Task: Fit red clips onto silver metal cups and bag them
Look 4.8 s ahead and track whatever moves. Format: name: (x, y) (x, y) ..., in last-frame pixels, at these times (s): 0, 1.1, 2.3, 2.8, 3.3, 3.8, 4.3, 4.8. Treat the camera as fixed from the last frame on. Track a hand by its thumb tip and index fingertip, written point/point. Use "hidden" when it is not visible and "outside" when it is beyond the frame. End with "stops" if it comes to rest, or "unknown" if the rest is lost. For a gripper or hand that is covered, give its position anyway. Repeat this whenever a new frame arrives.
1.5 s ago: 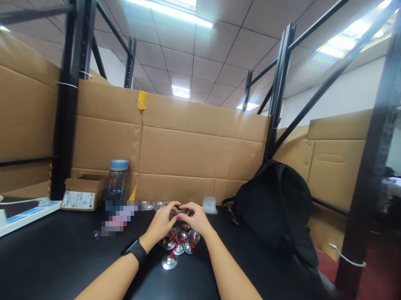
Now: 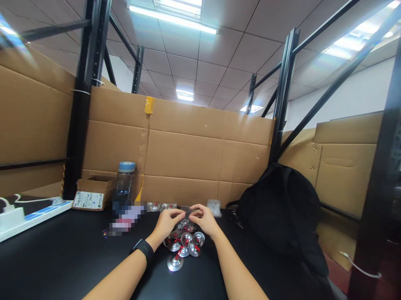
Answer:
clear plastic bag: (187, 214) (187, 206) hidden (213, 205) (212, 206) hidden hidden hidden
clear plastic bag: (168, 206) (168, 206) (168, 206) (168, 206) (172, 209) (175, 208) (183, 214) (184, 214)
left hand: (185, 214)/(186, 215) (182, 214)/(186, 209) (174, 216)/(178, 216) (157, 211)/(159, 210) (168, 215)/(171, 206) (174, 205)/(174, 202) (179, 206)/(184, 206) (185, 223)/(189, 203)

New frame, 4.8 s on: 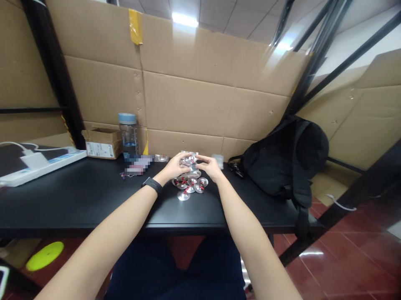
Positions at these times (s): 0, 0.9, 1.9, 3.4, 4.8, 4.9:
left hand: (191, 170)/(194, 154) (190, 171)/(198, 157) (187, 162)/(191, 152) stops
right hand: (195, 167)/(195, 156) (197, 159)/(200, 159) (200, 160)/(203, 154) (199, 159)/(202, 153) (194, 166)/(191, 162) (196, 164)/(192, 162)

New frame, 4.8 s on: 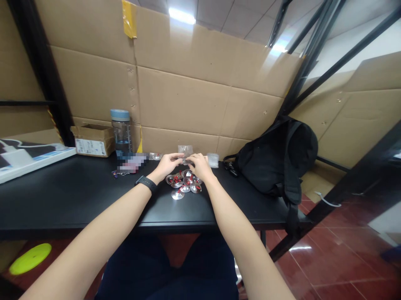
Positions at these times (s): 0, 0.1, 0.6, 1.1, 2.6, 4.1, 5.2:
clear plastic bag: (185, 154) (187, 155) (212, 158) (212, 159) (213, 157) hidden hidden
clear plastic bag: (155, 156) (155, 156) (155, 156) (155, 156) (164, 158) (187, 159) (187, 155)
left hand: (183, 160)/(185, 155) (185, 161)/(187, 157) (178, 164)/(179, 159) (177, 166)/(179, 162) (167, 164)/(164, 155) (186, 162)/(186, 158) (187, 165)/(189, 160)
right hand: (189, 164)/(186, 160) (191, 162)/(187, 161) (211, 164)/(210, 163) (208, 166)/(212, 164) (205, 167)/(206, 162) (192, 157)/(192, 159) (190, 163)/(189, 158)

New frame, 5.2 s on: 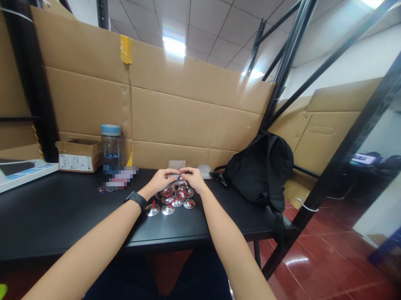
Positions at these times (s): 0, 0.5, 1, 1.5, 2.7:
clear plastic bag: (177, 168) (204, 166) (204, 172) (204, 172) hidden
left hand: (177, 178)/(180, 173) (171, 175)/(171, 164) (172, 177)/(175, 171) (172, 179)/(175, 173) unknown
right hand: (181, 175)/(180, 170) (206, 170)/(209, 165) (204, 181)/(208, 175) (200, 181)/(202, 177) (170, 186)/(170, 184)

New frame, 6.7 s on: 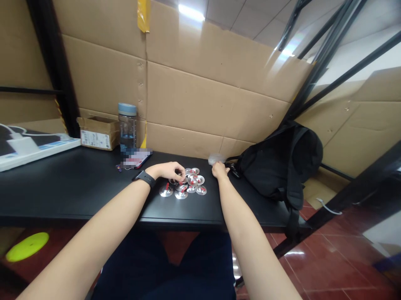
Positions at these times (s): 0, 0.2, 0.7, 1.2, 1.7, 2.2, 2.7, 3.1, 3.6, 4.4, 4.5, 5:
silver metal cup: hidden hidden hidden hidden (180, 173) (191, 163) (197, 163) (218, 169) hidden hidden hidden hidden
left hand: (182, 182)/(183, 181) (182, 182)/(183, 181) (182, 181)/(183, 181) (181, 179)/(183, 180) (181, 173)/(181, 173) (191, 158)/(192, 159) (189, 159)/(188, 160) (169, 166)/(170, 166) (170, 170)/(173, 169) (174, 167)/(177, 167) (175, 167)/(177, 167) (191, 169)/(191, 166)
right hand: (216, 166)/(213, 165) (218, 164)/(215, 160) (215, 164)/(214, 158) (216, 161)/(214, 161) (213, 158)/(210, 159) (191, 169)/(192, 157) (202, 164)/(201, 160) (219, 172)/(216, 170) (206, 176)/(204, 171) (196, 173)/(196, 172) (198, 170)/(198, 170) (196, 165)/(198, 165)

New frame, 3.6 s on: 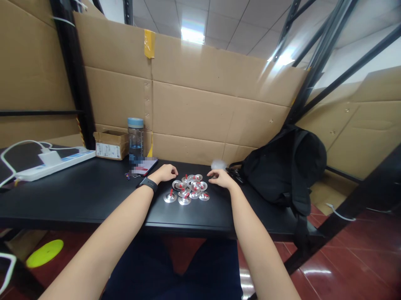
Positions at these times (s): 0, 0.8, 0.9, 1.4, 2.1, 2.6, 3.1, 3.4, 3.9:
silver metal cup: hidden (198, 179) (198, 178) (198, 176) (197, 174) (197, 175) (197, 174) (198, 174) (206, 171)
red clip: hidden hidden hidden (195, 174) (194, 173) (194, 173) (194, 173) (194, 172) (180, 166)
left hand: (174, 176)/(177, 176) (178, 174)/(181, 173) (178, 173)/(181, 173) (193, 175)/(194, 173) (193, 173)/(195, 172) (193, 173)/(193, 173) (192, 171)/(192, 173) (192, 171)/(191, 172) (178, 165)/(177, 166)
right hand: (209, 182)/(207, 177) (199, 179)/(199, 178) (200, 176)/(200, 176) (198, 171)/(200, 171) (192, 180)/(194, 169) (192, 180)/(193, 170) (193, 179)/(195, 169) (194, 179)/(195, 169) (201, 176)/(202, 167)

